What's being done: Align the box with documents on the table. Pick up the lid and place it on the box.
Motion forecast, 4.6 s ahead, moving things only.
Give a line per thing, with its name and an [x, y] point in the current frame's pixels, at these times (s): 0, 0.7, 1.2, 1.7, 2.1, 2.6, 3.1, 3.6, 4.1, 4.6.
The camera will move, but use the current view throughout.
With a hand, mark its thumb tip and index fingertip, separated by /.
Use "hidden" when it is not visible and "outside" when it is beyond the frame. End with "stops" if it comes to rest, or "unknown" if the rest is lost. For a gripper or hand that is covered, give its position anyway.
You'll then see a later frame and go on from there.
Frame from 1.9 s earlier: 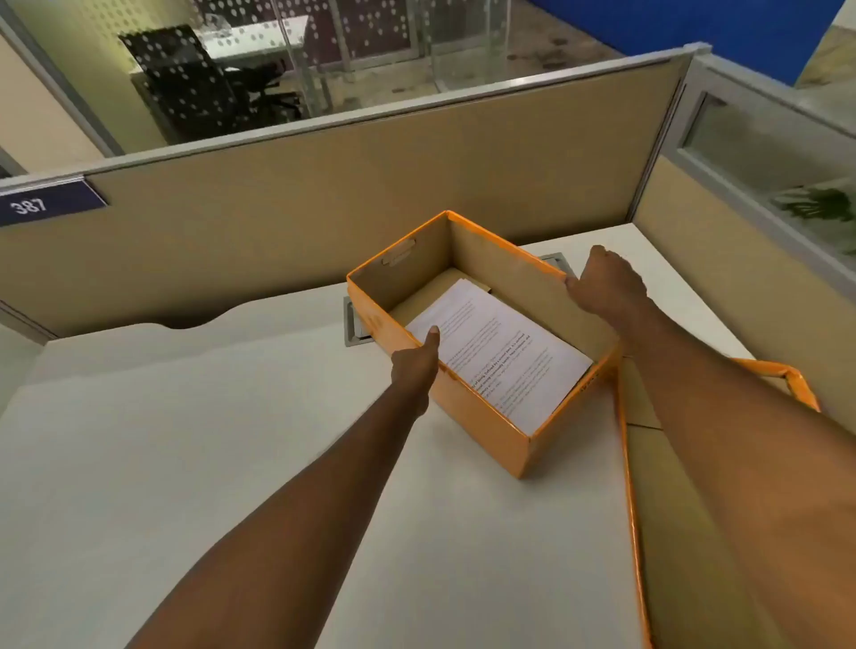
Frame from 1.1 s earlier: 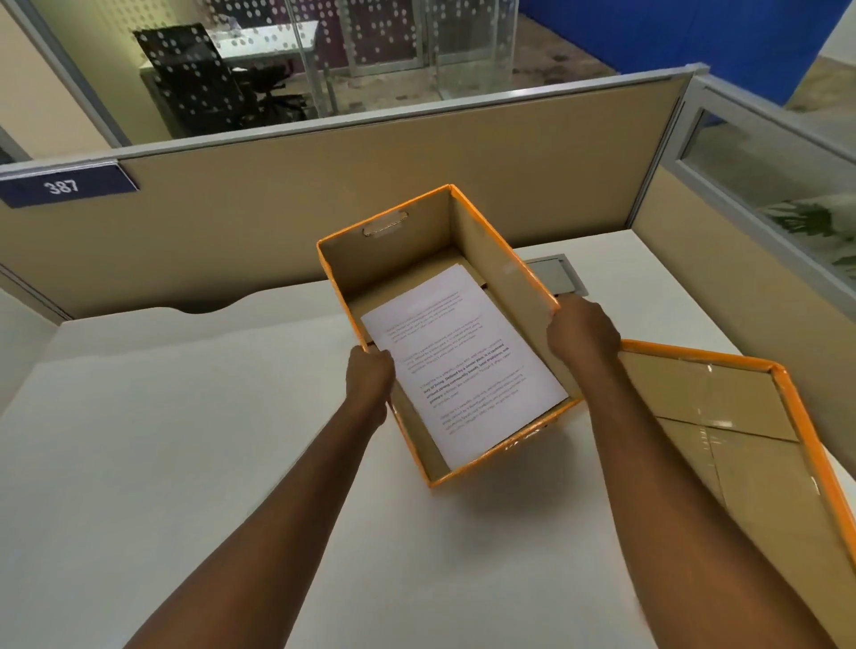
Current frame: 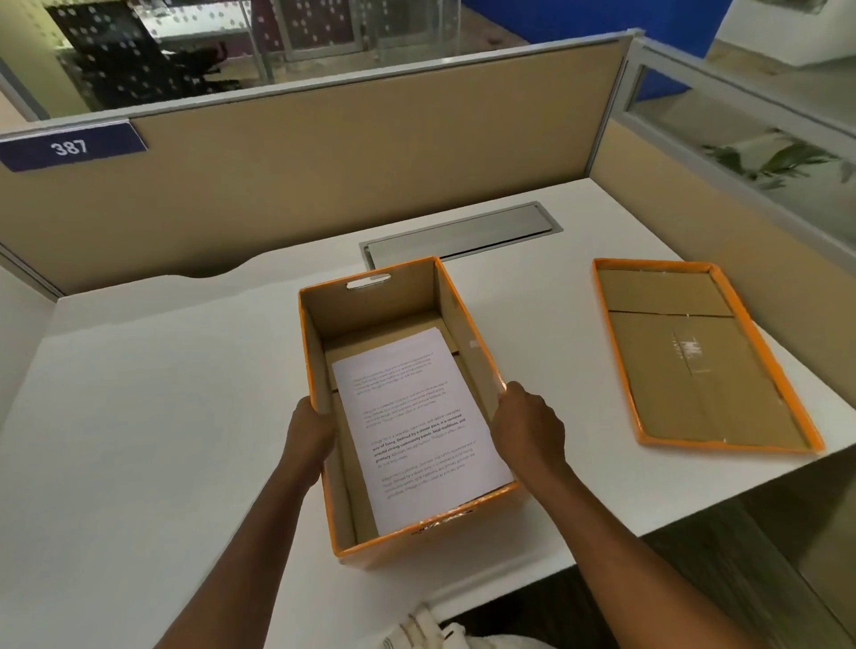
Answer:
orange cardboard box: [405, 408] [405, 410] [371, 426] [376, 427] [362, 421] stops
orange box lid: [698, 355] [698, 355] [698, 355] [698, 355] [698, 355] [698, 355] [711, 352] [699, 349] [666, 305] [541, 220]
left hand: [335, 416]/[329, 415] [336, 432]/[310, 408] [286, 459]/[265, 425] [300, 461]/[265, 426] [463, 374]/[455, 366] [612, 381]/[589, 395] [647, 374]/[640, 387] [618, 382]/[629, 383] [573, 357]/[579, 373] [586, 239]/[579, 264]
right hand: [502, 405]/[504, 407] [493, 406]/[495, 408] [468, 449]/[462, 423] [469, 439]/[473, 417] [514, 393]/[529, 383] [655, 373]/[676, 369] [751, 374]/[784, 371] [756, 367]/[777, 367] [727, 283]/[715, 272] [555, 316]/[564, 268]

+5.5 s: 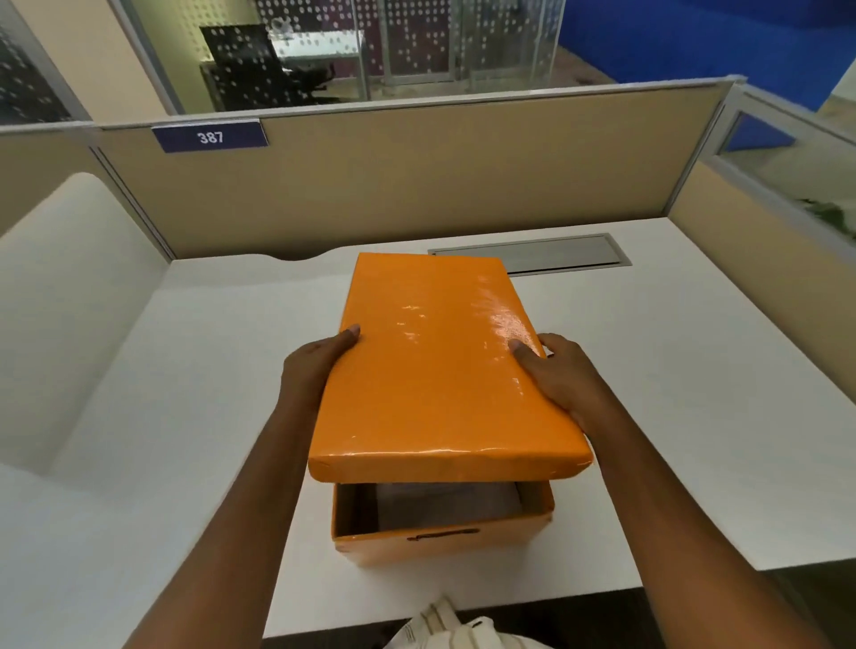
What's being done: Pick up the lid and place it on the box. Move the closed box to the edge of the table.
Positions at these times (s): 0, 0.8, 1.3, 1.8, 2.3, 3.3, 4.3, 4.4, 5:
orange cardboard box: [441, 519] [441, 519] [441, 519] [441, 519] [441, 519] [441, 519] [441, 519] [441, 519] [455, 554]
orange box lid: [441, 364] [435, 390] [432, 398] stops
left hand: [355, 330]/[349, 341] [360, 374]/[353, 359] [369, 397]/[350, 371] [376, 408]/[349, 378] [371, 415]/[350, 392] [374, 366]/[345, 340] [325, 400]/[326, 401] [323, 433]/[323, 426] [335, 476]/[334, 443]
right hand: [509, 336]/[527, 335] [500, 358]/[520, 350] [498, 375]/[512, 366] [500, 387]/[512, 377] [505, 393]/[519, 377] [474, 351]/[498, 322] [535, 390]/[532, 383] [539, 427]/[535, 406] [544, 437]/[527, 415]

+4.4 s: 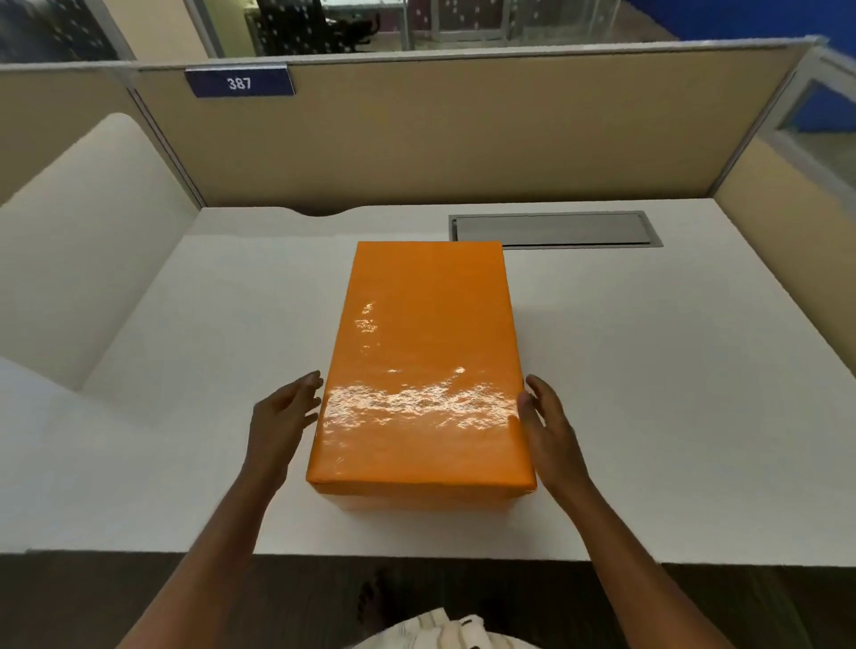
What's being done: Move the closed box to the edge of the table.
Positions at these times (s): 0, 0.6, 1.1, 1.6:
orange cardboard box: [421, 503] [422, 498] [299, 395] [193, 316]
orange box lid: [425, 364] [421, 360] [300, 276] [193, 219]
left hand: [315, 377]/[319, 372] [323, 418]/[326, 389] [190, 323]/[200, 311] [103, 258]/[108, 257]
right hand: [525, 394]/[528, 375] [528, 404]/[518, 383] [384, 311]/[377, 294] [260, 240]/[261, 235]

